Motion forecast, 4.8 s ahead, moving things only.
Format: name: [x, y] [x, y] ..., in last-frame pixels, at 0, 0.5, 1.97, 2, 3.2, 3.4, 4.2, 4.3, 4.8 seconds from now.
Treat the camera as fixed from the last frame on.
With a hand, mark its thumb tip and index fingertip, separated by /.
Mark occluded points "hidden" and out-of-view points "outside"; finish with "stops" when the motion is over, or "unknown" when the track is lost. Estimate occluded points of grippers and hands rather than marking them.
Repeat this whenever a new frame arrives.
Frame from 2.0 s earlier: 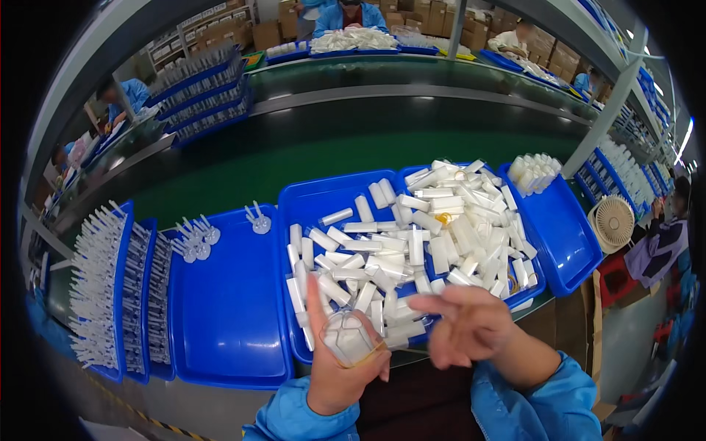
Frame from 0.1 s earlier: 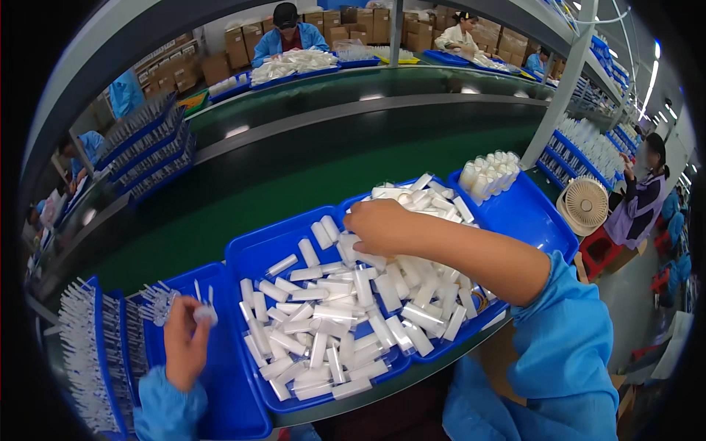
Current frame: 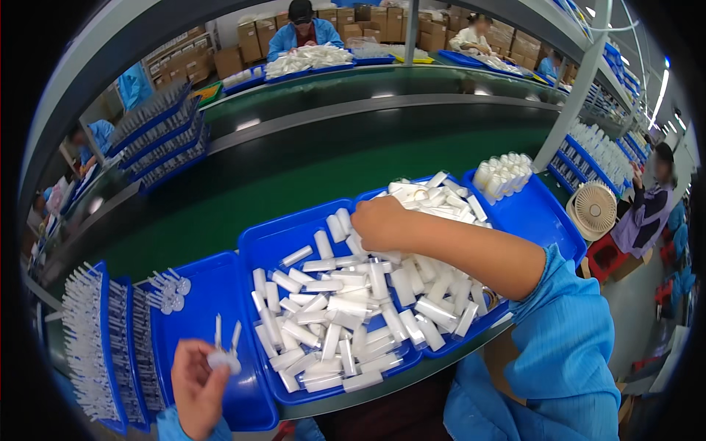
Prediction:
clear pronged plastic holder: [224, 357] [329, 394] [334, 396] [333, 396] [288, 391] [301, 388] [305, 408] [299, 409] [284, 397]
white tube in clear sleeve: hidden [346, 306] [368, 325] [368, 324] [310, 357] [330, 358] hidden hidden hidden
white tube in clear sleeve: hidden hidden hidden hidden [293, 267] [304, 306] [332, 386] [323, 387] [308, 364]
white tube in clear sleeve: hidden hidden hidden hidden hidden hidden [289, 273] [289, 273] [311, 260]
left hand: [224, 365]/[210, 351] [344, 399]/[340, 394] [346, 396]/[349, 390] [345, 395]/[348, 389] [308, 387]/[306, 385] [322, 387]/[321, 385] [334, 407]/[321, 402] [333, 409]/[307, 395] [306, 391]/[298, 388]
right hand: [374, 237]/[367, 226] [336, 284]/[318, 274] [359, 329]/[362, 316] [355, 334]/[362, 318] [278, 278]/[274, 258] [278, 300]/[272, 294] [317, 377]/[323, 374] [310, 382]/[318, 378] [320, 265]/[309, 249]

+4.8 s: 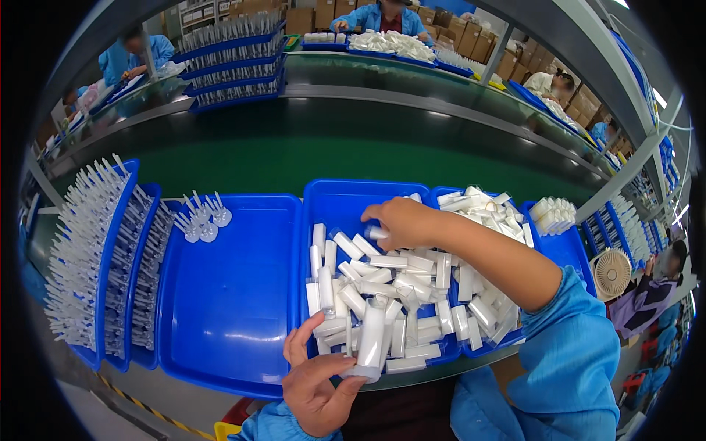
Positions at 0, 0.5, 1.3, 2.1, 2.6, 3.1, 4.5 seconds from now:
clear pronged plastic holder: [360, 370] [396, 365] [366, 356] [392, 366] [405, 371] [414, 386] [441, 386]
white tube in clear sleeve: [372, 337] [418, 338] hidden hidden hidden hidden hidden
white tube in clear sleeve: [378, 233] [409, 291] [374, 316] [418, 334] [432, 340] hidden hidden
white tube in clear sleeve: hidden hidden hidden [397, 284] [422, 302] [428, 353] hidden
left hand: [359, 367]/[356, 363] [396, 375]/[402, 367] [369, 354]/[358, 350] [393, 374]/[397, 367] [401, 381]/[408, 371] [415, 390]/[399, 376] [460, 416]/[451, 396]
right hand: [379, 241]/[370, 222] [381, 268]/[378, 273] [380, 248]/[379, 226] [389, 277]/[362, 255] [418, 287]/[409, 280] [425, 339]/[421, 339] [536, 309]/[542, 292]

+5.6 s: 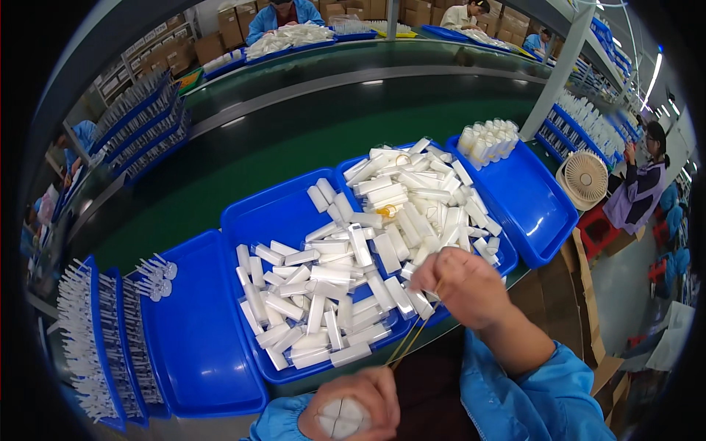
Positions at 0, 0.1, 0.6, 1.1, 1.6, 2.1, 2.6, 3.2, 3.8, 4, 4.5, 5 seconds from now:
clear pronged plastic holder: [342, 418] [372, 392] [359, 400] [466, 245] [511, 139] hidden hidden hidden hidden hidden hidden hidden
clear pronged plastic holder: [163, 288] [163, 288] [163, 288] [161, 283] [159, 279] [158, 275] [181, 323] [340, 372] [354, 372] [342, 377] [305, 365] [328, 363]
yellow rubber band: [410, 337] [419, 332] [381, 382] hidden hidden hidden hidden hidden hidden hidden hidden hidden
white tube in clear sleeve: hidden hidden hidden hidden hidden hidden hidden [351, 285] [372, 312] [366, 352] [323, 332] [351, 329]
white tube in clear sleeve: hidden hidden hidden hidden hidden hidden hidden hidden hidden hidden [318, 243] [325, 280]
left hand: [402, 433]/[392, 408] [399, 385]/[368, 343] [388, 372]/[291, 337] [309, 387]/[247, 357] [177, 310]/[172, 296] [160, 289]/[157, 274] [180, 330]/[173, 327] [349, 381]/[342, 370] [362, 378]/[360, 373] [357, 381]/[347, 374] [327, 367]/[306, 358] [343, 366]/[339, 358]
right hand: [447, 278]/[437, 289] [472, 265]/[462, 300] [429, 385]/[385, 366] [474, 255]/[474, 232] [510, 129]/[519, 133] [450, 135]/[447, 119] [363, 171]/[360, 167] [344, 270]/[329, 263] [363, 298]/[368, 295] [360, 340]/[366, 334] [331, 252]/[313, 233] [310, 278]/[292, 246]

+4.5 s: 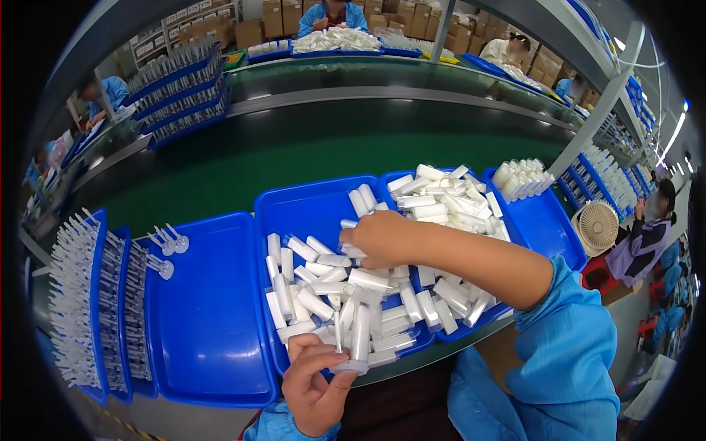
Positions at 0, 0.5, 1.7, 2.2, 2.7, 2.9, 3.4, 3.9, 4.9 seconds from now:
clear pronged plastic holder: [349, 364] [366, 366] [326, 358] [332, 373] [354, 381] [352, 380] [337, 384] [322, 372] [378, 371]
white tube in clear sleeve: [361, 334] [389, 334] hidden hidden hidden hidden hidden hidden hidden
white tube in clear sleeve: [353, 247] [374, 284] [335, 327] [361, 335] [389, 352] [392, 358] hidden hidden hidden
white tube in clear sleeve: hidden hidden hidden [341, 271] [385, 311] [381, 328] [364, 373] [327, 334] [395, 346]
left hand: [359, 369]/[339, 358] [375, 369]/[374, 361] [347, 367]/[322, 356] [346, 368]/[346, 363] [367, 380]/[368, 381] [368, 384]/[369, 390] [366, 378]/[340, 373] [335, 374]/[317, 366] [386, 390]/[387, 377]
right hand: [365, 258]/[349, 236] [365, 279]/[340, 245] [333, 261]/[333, 249] [354, 270]/[329, 271] [396, 326]/[364, 318] [398, 341]/[369, 333] [381, 389]/[354, 384] [338, 259]/[325, 239] [377, 299]/[346, 259]

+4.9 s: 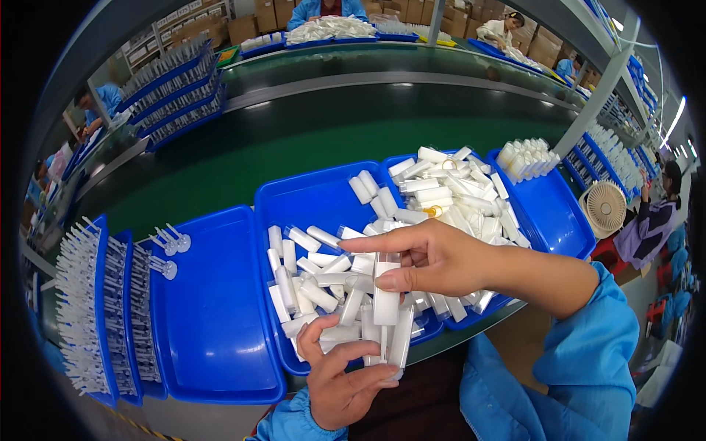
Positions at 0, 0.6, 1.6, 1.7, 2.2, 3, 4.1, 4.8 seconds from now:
clear pronged plastic holder: [382, 366] [410, 393] [448, 373] [444, 363] [434, 341] [408, 378] [532, 202] [527, 181]
clear pronged plastic holder: [168, 269] [168, 269] [168, 269] [168, 269] [168, 269] [168, 269] [168, 269] [183, 298]
white tube in clear sleeve: [386, 291] [421, 365] hidden hidden hidden hidden hidden hidden
yellow rubber band: hidden hidden [499, 270] [504, 266] [468, 335] [476, 334] hidden hidden
left hand: [394, 382]/[394, 369] [420, 408]/[349, 360] [479, 393]/[477, 367] [476, 375]/[471, 353] [467, 355]/[454, 331] [449, 399]/[450, 351] [302, 367]/[260, 310] [162, 261]/[161, 241]
right hand: [381, 289]/[348, 247] [421, 376]/[386, 341] [506, 261]/[508, 259] [511, 257]/[512, 255] [481, 343]/[488, 334] [538, 261]/[532, 281] [540, 209]/[546, 190] [482, 196]/[483, 173]

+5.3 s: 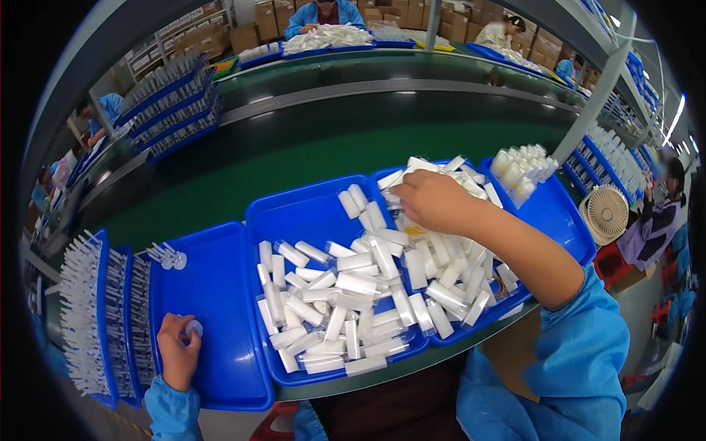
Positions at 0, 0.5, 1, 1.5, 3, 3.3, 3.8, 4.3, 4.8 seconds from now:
clear pronged plastic holder: [193, 329] [350, 391] [360, 384] [353, 384] [348, 399] [348, 400] [349, 410] [338, 420] [323, 397]
white tube in clear sleeve: [395, 184] [405, 325] [411, 320] [413, 336] [382, 373] [383, 376] [385, 398] hidden hidden
white tube in clear sleeve: hidden hidden hidden hidden [375, 317] [377, 327] [391, 368] [362, 393] [340, 361]
left hand: [191, 331]/[190, 316] [353, 399]/[353, 394] [359, 390]/[358, 381] [353, 382]/[343, 373] [357, 399]/[352, 398] [359, 400]/[358, 399] [357, 409]/[353, 406] [350, 418]/[338, 410] [338, 398]/[325, 392]
right hand: [407, 204]/[399, 192] [408, 314]/[391, 290] [418, 299]/[401, 289] [418, 318]/[411, 313] [368, 306]/[363, 283] [372, 322]/[363, 306] [392, 384]/[382, 363] [363, 401]/[326, 353] [358, 336]/[331, 298]

